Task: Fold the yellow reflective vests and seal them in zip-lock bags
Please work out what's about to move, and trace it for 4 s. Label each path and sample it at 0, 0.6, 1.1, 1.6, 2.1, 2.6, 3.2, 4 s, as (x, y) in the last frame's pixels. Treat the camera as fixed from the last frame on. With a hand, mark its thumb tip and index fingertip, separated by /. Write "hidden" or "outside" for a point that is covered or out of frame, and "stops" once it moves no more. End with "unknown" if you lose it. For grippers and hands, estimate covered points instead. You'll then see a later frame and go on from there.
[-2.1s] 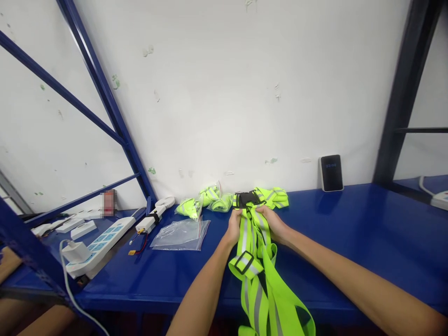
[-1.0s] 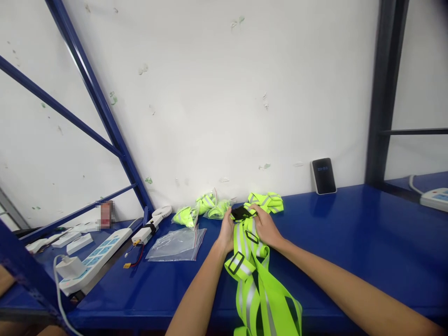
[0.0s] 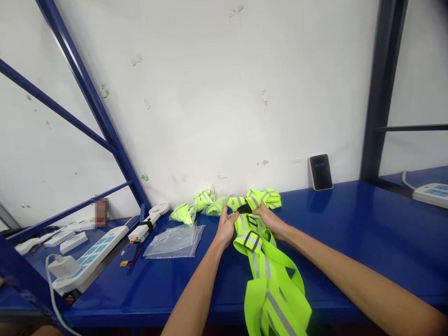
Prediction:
yellow reflective strap vest: (265, 261) (266, 254) (254, 246) (251, 235) (266, 224) (252, 244) (245, 233) (245, 226)
left hand: (241, 211)/(229, 200) (238, 207)/(235, 204) (241, 213)/(236, 200) (247, 213)/(237, 202) (253, 228)/(256, 227) (239, 214)/(235, 204) (233, 217)/(234, 209) (239, 210)/(244, 207)
right hand: (252, 211)/(250, 200) (251, 209)/(249, 198) (247, 210)/(246, 202) (251, 204)/(256, 193) (269, 197)/(274, 190) (248, 215)/(247, 200) (247, 207)/(241, 207) (250, 217)/(247, 201)

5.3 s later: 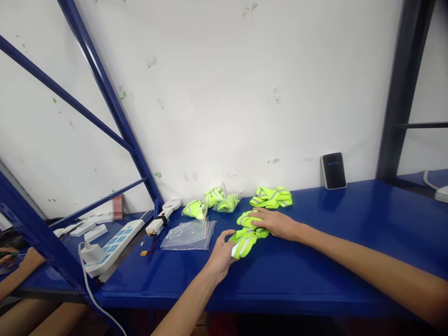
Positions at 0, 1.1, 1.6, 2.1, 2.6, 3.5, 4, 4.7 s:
yellow reflective strap vest: (249, 233) (262, 233) (255, 214) (248, 216) (252, 217) (263, 210) (261, 217) (262, 214)
clear zip-lock bag: (188, 234) (188, 234) (188, 234) (188, 234) (187, 235) (228, 217) (228, 215) (229, 218)
left hand: (239, 240)/(236, 230) (263, 213)/(260, 204) (242, 205)/(242, 204) (232, 204)/(239, 208) (212, 211)/(210, 215) (247, 212)/(249, 212) (251, 213)/(255, 207) (258, 223)/(256, 207)
right hand: (271, 225)/(250, 226) (265, 228)/(258, 210) (249, 213)/(252, 198) (240, 216)/(240, 201) (253, 210)/(252, 205) (271, 200)/(263, 203) (259, 210)/(259, 211) (255, 214)/(261, 208)

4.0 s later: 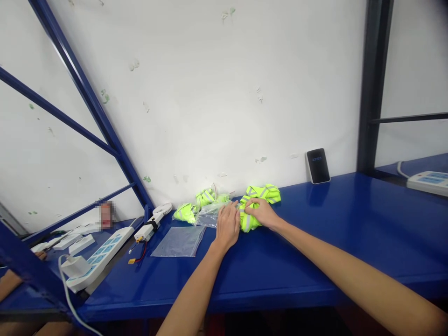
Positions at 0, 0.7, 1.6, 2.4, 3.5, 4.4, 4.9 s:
yellow reflective strap vest: (249, 216) (249, 213) (244, 220) (247, 213) (248, 224) (239, 219) (241, 224)
clear zip-lock bag: (214, 216) (215, 219) (222, 230) (214, 228) (230, 226) (232, 219) (233, 224)
left hand: (238, 213)/(242, 206) (245, 222)/(243, 206) (252, 239)/(238, 205) (248, 231)/(241, 204) (249, 234)/(244, 207) (250, 232)/(236, 200) (257, 238)/(249, 210)
right hand: (246, 209)/(246, 210) (242, 213)/(248, 207) (241, 212)/(245, 213) (242, 209)/(248, 201) (251, 220)/(237, 212) (244, 210)/(235, 210) (243, 222)/(240, 215)

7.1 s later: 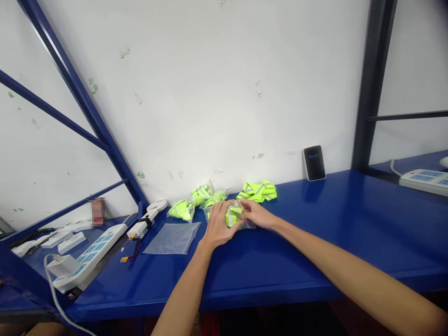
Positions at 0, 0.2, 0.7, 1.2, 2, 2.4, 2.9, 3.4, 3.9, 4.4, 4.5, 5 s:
yellow reflective strap vest: (232, 217) (232, 216) (232, 219) (233, 221) (228, 223) (227, 224) (227, 226) (227, 227) (228, 227) (222, 223) (221, 224) (221, 226)
clear zip-lock bag: (230, 216) (230, 216) (228, 218) (230, 219) (225, 220) (224, 221) (226, 223) (224, 225) (225, 225) (221, 221) stops
left hand: (241, 220)/(234, 202) (244, 223)/(235, 205) (244, 224)/(236, 208) (238, 214)/(239, 207) (233, 206)/(232, 207) (232, 205)/(233, 206) (231, 203)/(234, 204) (232, 205)/(235, 205) (234, 208)/(238, 208) (227, 207)/(230, 207) (228, 207)/(230, 205) (231, 211)/(232, 210)

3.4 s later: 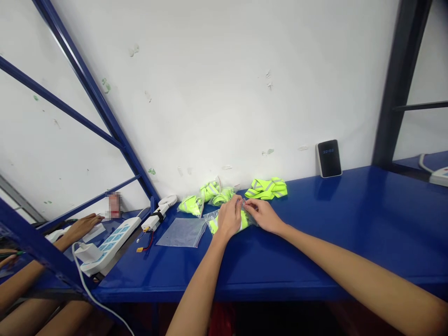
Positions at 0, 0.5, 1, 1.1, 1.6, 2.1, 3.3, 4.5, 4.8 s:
yellow reflective strap vest: (237, 222) (237, 222) (231, 218) (231, 219) (230, 222) (230, 217) (229, 230) stops
clear zip-lock bag: (233, 220) (234, 220) (230, 217) (229, 217) (230, 219) (230, 216) (230, 227) stops
right hand: (244, 205)/(242, 209) (244, 206)/(244, 210) (243, 211)/(241, 211) (243, 211)/(242, 212) (242, 209)/(242, 213) (244, 210)/(242, 212) (245, 214)/(247, 217) stops

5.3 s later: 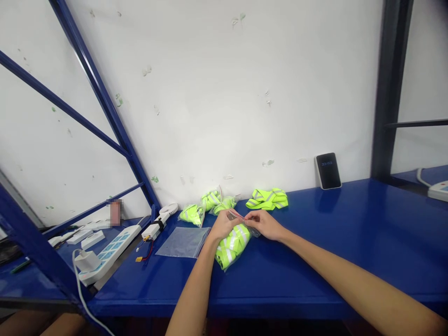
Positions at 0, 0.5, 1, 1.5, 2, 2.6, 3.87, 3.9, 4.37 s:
yellow reflective strap vest: (232, 245) (232, 245) (234, 245) (233, 247) (236, 243) (206, 193) (201, 193) stops
clear zip-lock bag: (233, 243) (232, 243) (234, 244) (233, 245) (236, 241) (207, 193) (203, 192) (203, 192) (199, 193)
yellow reflective strap vest: (268, 199) (268, 199) (268, 199) (268, 199) (268, 199) (266, 198) (253, 217) (252, 218) (247, 226)
left hand: (243, 219)/(242, 220) (235, 215)/(236, 219) (239, 215)/(240, 219) (236, 212)/(238, 218) (229, 216)/(224, 203) (204, 203)/(205, 188) (197, 200)/(199, 189) (197, 200)/(199, 189) (229, 210)/(234, 207)
right hand: (243, 223)/(245, 225) (244, 219)/(248, 226) (243, 219)/(251, 228) (243, 220)/(248, 227) (244, 219)/(249, 228) (278, 199)/(275, 188) (264, 202)/(261, 199) (262, 206)/(259, 202) (261, 216)/(256, 206)

